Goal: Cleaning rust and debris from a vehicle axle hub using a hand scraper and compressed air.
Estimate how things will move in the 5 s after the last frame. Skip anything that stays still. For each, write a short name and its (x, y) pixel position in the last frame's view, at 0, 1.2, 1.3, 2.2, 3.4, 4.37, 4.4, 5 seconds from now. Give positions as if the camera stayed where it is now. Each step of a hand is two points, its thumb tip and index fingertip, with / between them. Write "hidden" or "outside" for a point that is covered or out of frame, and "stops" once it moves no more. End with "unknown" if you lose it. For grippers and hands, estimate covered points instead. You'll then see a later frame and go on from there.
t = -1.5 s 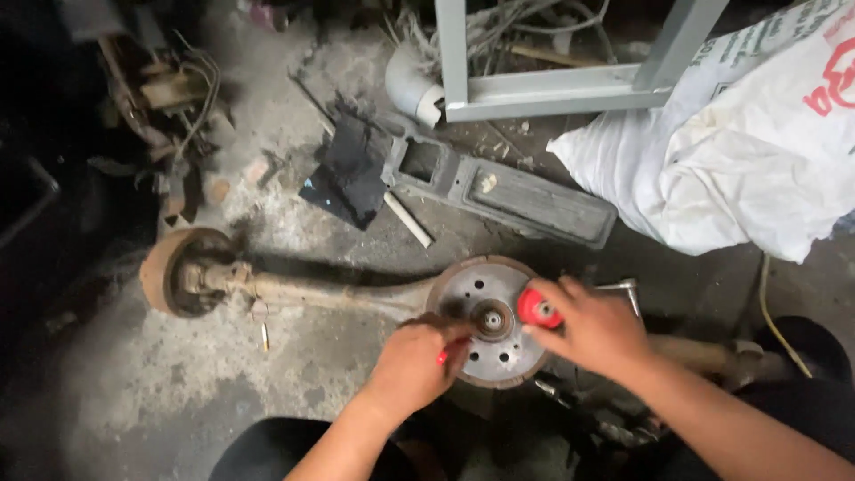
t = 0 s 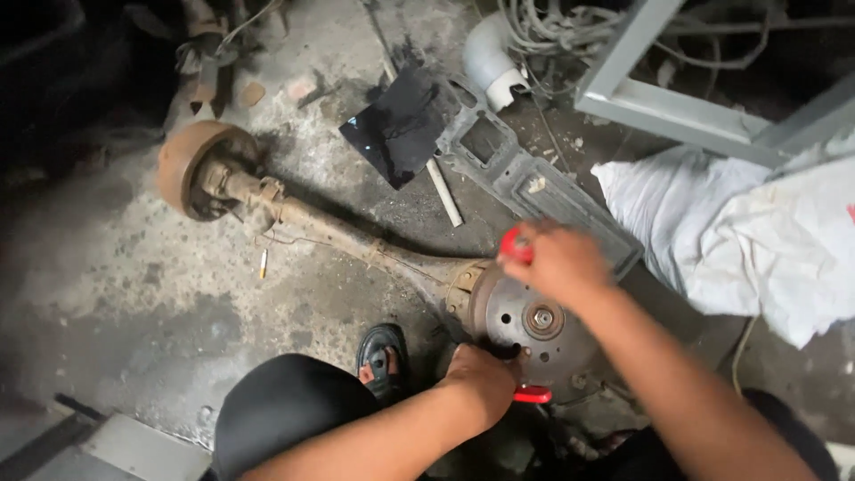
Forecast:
red-handled scraper: (526, 394) (529, 402) (528, 396) (498, 311) (516, 310) (496, 335) stops
red wire cup brush: (517, 246) (609, 331) (584, 354) (608, 328) (598, 341) (584, 296) (566, 307) (592, 292)
left hand: (493, 421)/(528, 360) (493, 411)/(525, 357) (496, 405)/(525, 354) (526, 320)/(524, 300) (543, 313)/(541, 296) (503, 338)/(504, 329) (504, 337)/(503, 328) (496, 335)/(496, 326)
right hand: (496, 260)/(522, 236) (590, 349)/(613, 309) (570, 371)/(586, 342) (595, 347)/(616, 309) (586, 367)/(600, 328) (564, 327)/(576, 288) (559, 329)/(572, 292) (578, 311)/(596, 267)

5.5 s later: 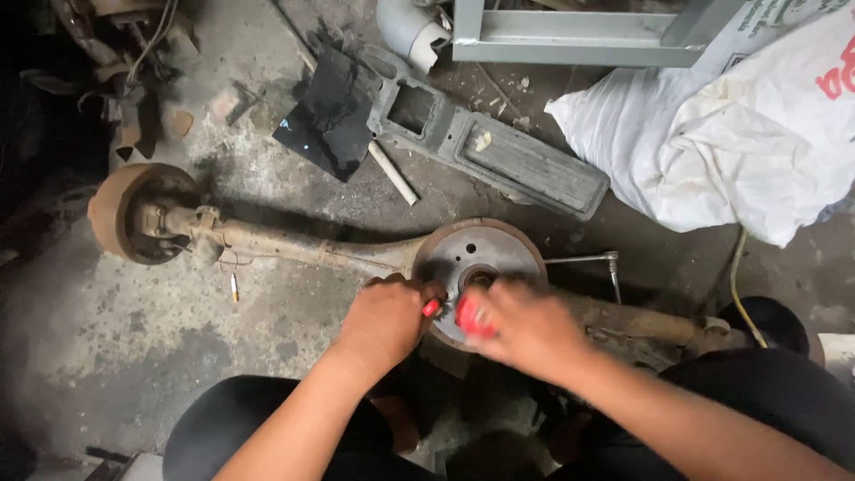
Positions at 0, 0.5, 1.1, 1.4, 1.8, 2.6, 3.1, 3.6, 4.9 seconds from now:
red-handled scraper: (432, 307) (431, 309) (382, 288) (379, 289) (339, 268) (389, 275) (430, 284) (424, 291) (416, 281)
red wire cup brush: (476, 314) (493, 313) (479, 295) (456, 269) (407, 289) (517, 234) (539, 278) (506, 321) (526, 279)
left hand: (430, 314)/(431, 302) (431, 311)/(430, 308) (377, 292)/(375, 288) (357, 295)/(362, 300) (340, 277)/(327, 283) (401, 278)/(410, 256) (442, 287)/(446, 270) (451, 289)/(453, 263) (442, 281)/(441, 263)
right hand: (471, 345)/(469, 290) (476, 349)/(481, 296) (467, 324)/(481, 280) (446, 304)/(450, 261) (408, 313)/(404, 276) (499, 258)/(521, 217) (526, 302)/(544, 254) (499, 349)/(509, 306) (511, 305)/(527, 266)

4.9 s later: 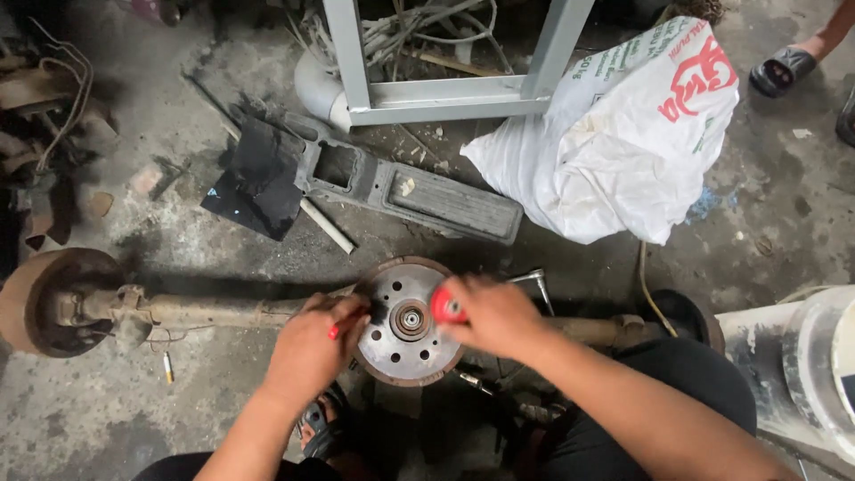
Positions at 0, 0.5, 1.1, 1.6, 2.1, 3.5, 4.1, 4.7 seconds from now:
red-handled scraper: (343, 325) (363, 358) (345, 335) (365, 348) (339, 311) (406, 391) (406, 388) (364, 359)
red wire cup brush: (448, 306) (447, 301) (435, 337) (447, 287) (430, 299) (400, 262) (447, 293) (452, 297)
left hand: (368, 321)/(366, 304) (390, 359)/(403, 345) (355, 332)/(359, 317) (384, 360)/(381, 359) (330, 316)/(333, 318) (386, 419)/(413, 358) (380, 421)/(409, 357) (339, 379)/(360, 332)
right hand: (437, 332)/(448, 294) (436, 327)/(447, 290) (430, 370)/(432, 327) (445, 313)/(445, 267) (425, 324)/(424, 280) (390, 284)/(398, 235) (437, 314)/(449, 273) (446, 321)/(454, 280)

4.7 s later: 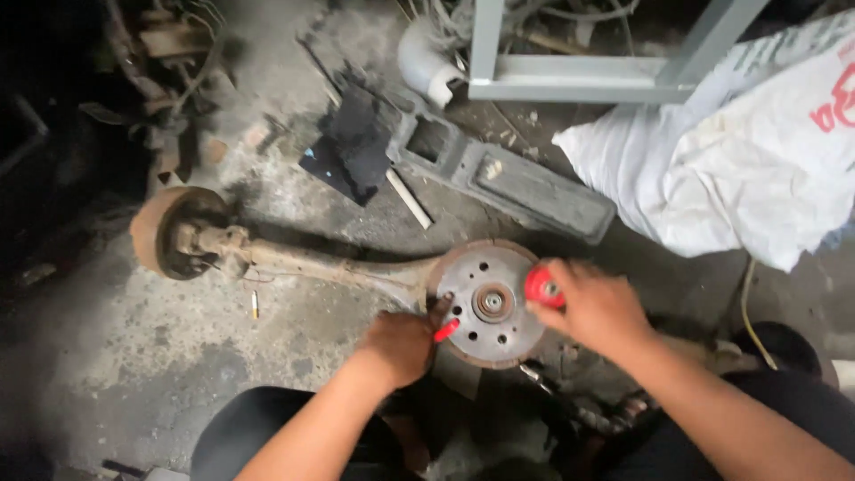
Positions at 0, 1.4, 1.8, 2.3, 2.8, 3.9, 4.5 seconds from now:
red-handled scraper: (445, 331) (445, 329) (445, 327) (448, 327) (482, 385) (491, 397) (487, 391)
red wire cup brush: (545, 287) (533, 315) (506, 346) (510, 320) (532, 255) (492, 239) (558, 310)
left hand: (420, 345)/(443, 305) (423, 344)/(443, 307) (424, 343)/(443, 306) (426, 343)/(442, 311) (437, 386)/(481, 346) (483, 343)/(458, 376) (451, 397)/(481, 351)
right hand: (534, 311)/(550, 270) (523, 347)/(538, 310) (499, 381)/(505, 334) (501, 357)/(510, 314) (513, 271)/(529, 230) (474, 255)/(489, 218) (544, 329)/(554, 301)

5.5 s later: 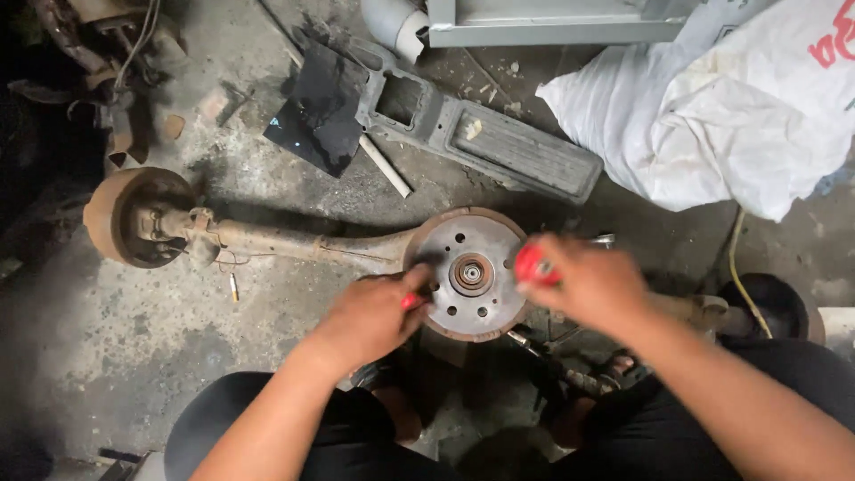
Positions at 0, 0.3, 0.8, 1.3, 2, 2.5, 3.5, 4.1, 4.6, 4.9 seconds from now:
red-handled scraper: (412, 302) (432, 286) (426, 278) (403, 263) (435, 283) (431, 308) (432, 275) (414, 258) (413, 250) (420, 266)
red wire cup brush: (537, 265) (555, 252) (511, 301) (492, 288) (477, 256) (463, 267) (512, 290) (520, 283) (524, 238) (484, 277)
left hand: (427, 315)/(428, 278) (457, 284)/(452, 268) (457, 283)/(448, 281) (435, 267)/(429, 256) (423, 271)/(418, 278) (435, 315)/(439, 306) (460, 272)/(460, 262) (453, 268)/(444, 257) (420, 277)/(412, 274) (426, 283)/(431, 273)
right hand: (519, 296)/(534, 248) (542, 274)/(552, 227) (504, 329)/(501, 280) (490, 315)/(486, 266) (473, 283)/(474, 237) (455, 299)/(452, 245) (506, 322)/(518, 279) (518, 316)/(526, 279) (518, 267)/(529, 229) (475, 300)/(471, 255)

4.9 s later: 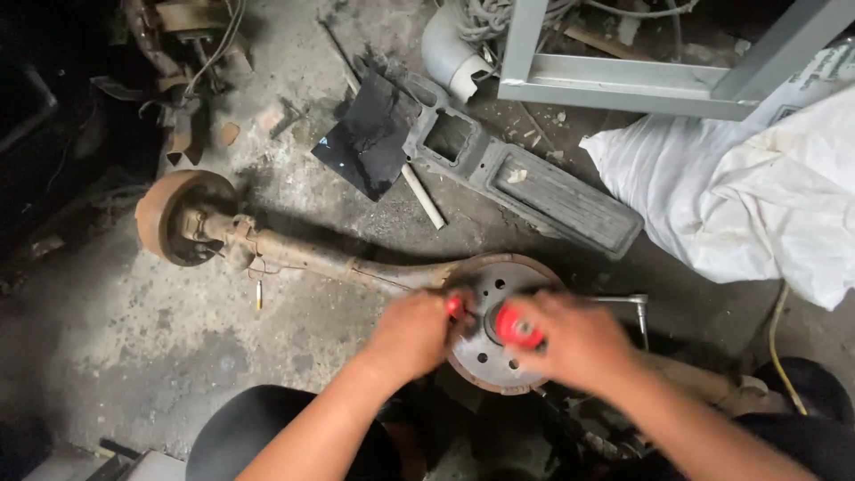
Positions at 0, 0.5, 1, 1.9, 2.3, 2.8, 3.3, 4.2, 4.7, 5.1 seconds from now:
red-handled scraper: (456, 307) (406, 292) (375, 276) (410, 287) (445, 310) (455, 308) (462, 323) (429, 287) (426, 282) (400, 271)
red wire cup brush: (518, 326) (523, 266) (452, 297) (513, 293) (522, 362) (533, 367) (550, 322) (560, 282) (497, 305) (480, 324)
left hand: (460, 326)/(466, 316) (416, 301)/(418, 286) (400, 285)/(393, 271) (441, 305)/(441, 291) (476, 306)/(473, 294) (482, 325)/(476, 321) (492, 344)/(487, 343) (450, 292)/(442, 275) (450, 288)/(440, 275) (431, 272)/(425, 263)
right hand: (507, 349)/(506, 301) (515, 291)/(526, 240) (446, 320)/(452, 276) (501, 324)/(525, 288) (510, 391)/(526, 343) (528, 405)/(535, 356) (535, 356)/(557, 313) (551, 309)/(567, 265) (490, 332)/(489, 281) (480, 351)/(469, 304)

